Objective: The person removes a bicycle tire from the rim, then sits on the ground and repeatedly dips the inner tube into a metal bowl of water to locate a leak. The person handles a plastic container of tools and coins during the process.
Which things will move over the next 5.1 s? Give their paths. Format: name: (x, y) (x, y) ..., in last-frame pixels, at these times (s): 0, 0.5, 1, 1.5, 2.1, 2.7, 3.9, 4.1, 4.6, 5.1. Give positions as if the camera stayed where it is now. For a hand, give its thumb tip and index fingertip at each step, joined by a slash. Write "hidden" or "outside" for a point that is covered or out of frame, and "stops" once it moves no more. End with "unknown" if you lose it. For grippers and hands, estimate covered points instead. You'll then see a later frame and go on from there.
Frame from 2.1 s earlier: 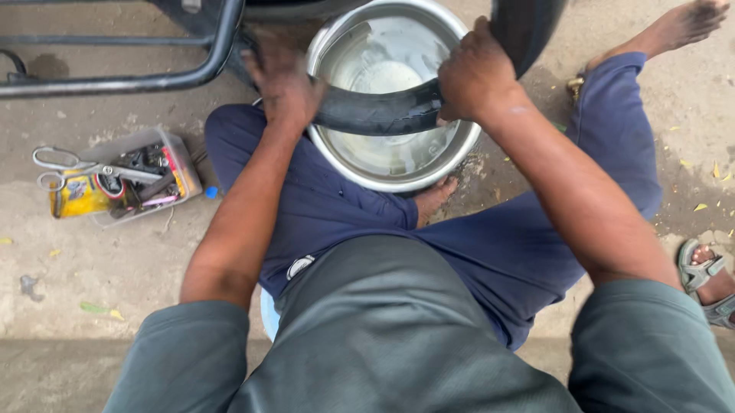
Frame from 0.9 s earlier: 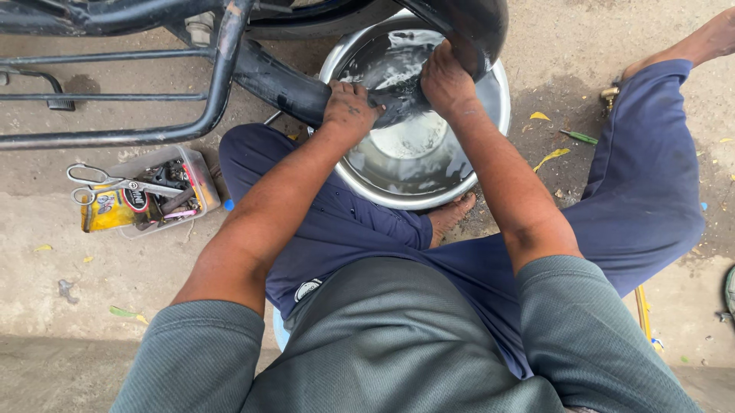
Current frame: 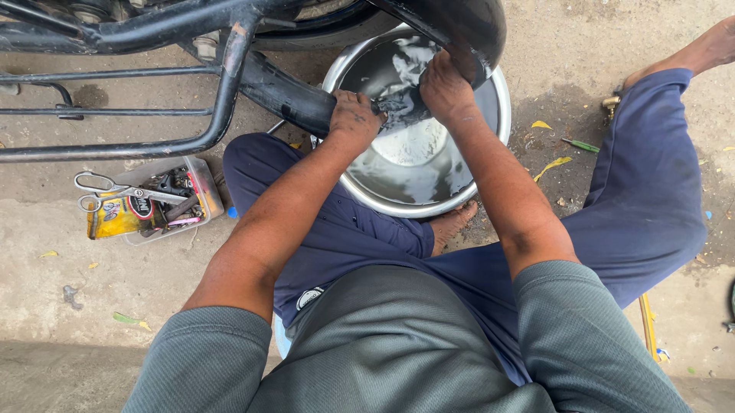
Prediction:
black rubber inner tube: (402, 108) (401, 107) (400, 106) (401, 107) (408, 138) (444, 148) (462, 164) (460, 150) (471, 133) (408, 156)
left hand: (365, 130)/(382, 117) (369, 128)/(380, 117) (367, 128)/(381, 117) (374, 125)/(379, 117) (264, 49)/(208, 29) outside outside outside outside (312, 83)/(269, 75)
right hand: (430, 82)/(434, 64) (430, 84)/(433, 65) (431, 83)/(433, 62) (430, 82)/(435, 65) (449, 131)/(458, 112) (494, 60)/outside (429, 53)/outside (425, 28)/outside outside (469, 155)/(471, 103)

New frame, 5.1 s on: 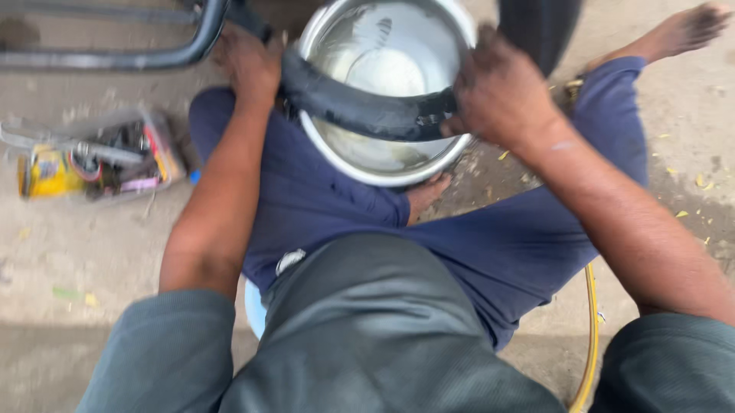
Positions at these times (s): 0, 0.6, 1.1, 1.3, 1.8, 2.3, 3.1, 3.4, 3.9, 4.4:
black rubber inner tube: (390, 117) (395, 83) (389, 73) (389, 74) (384, 71) (383, 75) (382, 70) (384, 73) (384, 70) (396, 98)
left hand: (289, 34)/(239, 21) (325, 111)/(360, 80) (338, 88)/(355, 76) (334, 93)/(353, 76) (339, 87)/(344, 75) (333, 93)/(346, 77) (331, 96)/(344, 80) (332, 99)/(347, 80) (336, 92)/(347, 78) (315, 61)/(289, 15)
right hand: (454, 115)/(461, 60) (438, 61)/(443, 32) (427, 51)/(434, 22) (423, 49)/(431, 21) (419, 52)/(427, 26) (421, 56)/(427, 32) (421, 58)/(426, 34) (421, 61)/(426, 42) (417, 59)/(423, 36) (442, 100)/(451, 74)

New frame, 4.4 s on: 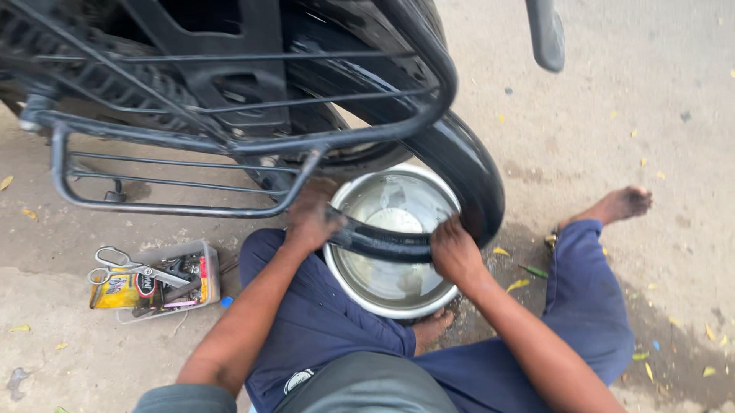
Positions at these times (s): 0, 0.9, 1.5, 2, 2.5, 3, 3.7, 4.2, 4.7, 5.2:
black rubber inner tube: (400, 247) (422, 265) (410, 276) (405, 262) (435, 256) (432, 276) (438, 245) (392, 266) (397, 243) (396, 234)
left hand: (338, 219)/(323, 189) (282, 162)/(282, 163) (259, 133)/(252, 129) (280, 143)/(263, 122) (300, 173)/(284, 157) (284, 145)/(259, 121) (291, 146)/(263, 123) (315, 198)/(279, 181) (352, 249)/(374, 232) (363, 247)/(380, 241)
right hand: (436, 249)/(442, 230) (471, 225)/(502, 196) (416, 201)/(453, 143) (415, 170)/(439, 135) (423, 164)/(470, 97) (418, 187)/(449, 153) (416, 128)/(449, 90) unknown

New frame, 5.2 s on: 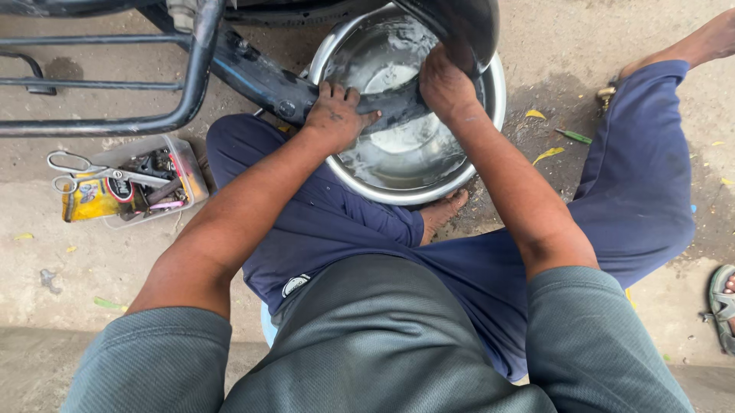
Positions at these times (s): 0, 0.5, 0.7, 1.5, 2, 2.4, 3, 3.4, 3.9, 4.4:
black rubber inner tube: (396, 104) (393, 101) (392, 100) (392, 94) (393, 95) (393, 96) (383, 121) (400, 139) (406, 142) (450, 159)
left hand: (356, 125)/(378, 115) (360, 119)/(373, 111) (361, 118)/(373, 110) (368, 115)/(369, 107) (361, 124)/(371, 105) (362, 121)/(371, 105) (299, 83)/(284, 61) (231, 11)/(213, 15) outside (196, 3)/(211, 21)
right hand: (426, 71)/(431, 46) (419, 65)/(421, 40) (421, 67)/(422, 44) (423, 65)/(425, 45) (428, 69)/(429, 51) (429, 70)/(429, 51) (449, 101)/(455, 86) (436, 159)/(446, 120) (446, 131)/(479, 93) (544, 73)/(597, 2)

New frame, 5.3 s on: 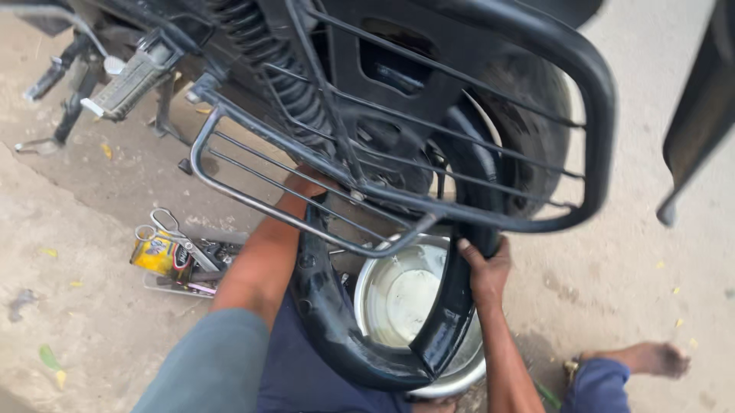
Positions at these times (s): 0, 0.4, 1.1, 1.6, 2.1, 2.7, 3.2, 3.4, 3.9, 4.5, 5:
black rubber inner tube: (413, 368) (483, 359) (430, 322) (431, 305) (429, 300) (428, 295) stops
left hand: (343, 164)/(329, 148) (364, 177)/(361, 174) (379, 234)/(357, 220) (391, 293)/(405, 268) (400, 292)/(405, 271) (399, 277)/(405, 262) (399, 273)/(403, 258) stops
right hand: (461, 244)/(481, 235) (478, 216)/(525, 181) (461, 364)/(491, 328) (464, 331)/(483, 301) (461, 304)/(470, 290) (457, 301)/(465, 286) (454, 300)/(463, 286) (454, 302)/(462, 290) (457, 307)/(464, 293) stops

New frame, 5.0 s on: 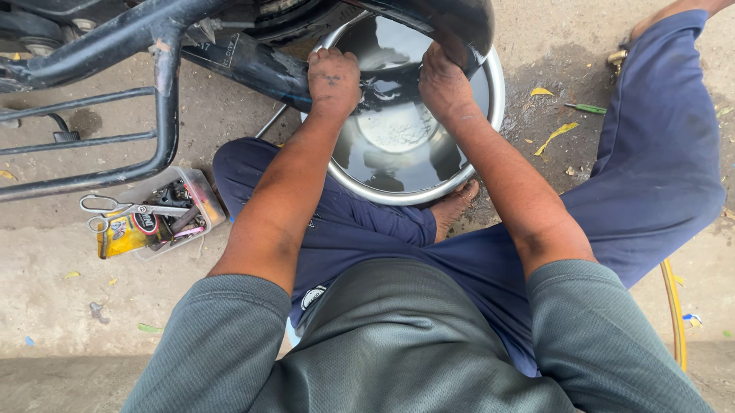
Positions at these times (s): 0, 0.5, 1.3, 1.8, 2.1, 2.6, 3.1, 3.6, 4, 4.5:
black rubber inner tube: (390, 85) (390, 82) (394, 109) (402, 136) (396, 192) (401, 212) (400, 187) (455, 167) (399, 138) (404, 122)
left hand: (348, 79)/(344, 62) (347, 80)/(343, 62) (267, 55)/(238, 54) (257, 50)/(276, 58) (237, 72)/(255, 68) (203, 49)/(158, 34) (217, 19)/outside (268, 56)/(277, 46) (283, 48)/(289, 54) (249, 33)/(247, 49)
right hand: (436, 78)/(437, 57) (435, 78)/(435, 55) (444, 113)/(449, 82) (450, 153)/(450, 121) (423, 238)/(437, 189) (413, 116)/(460, 31) (359, 1)/outside outside (413, 171)/(415, 110) (438, 162)/(437, 98)

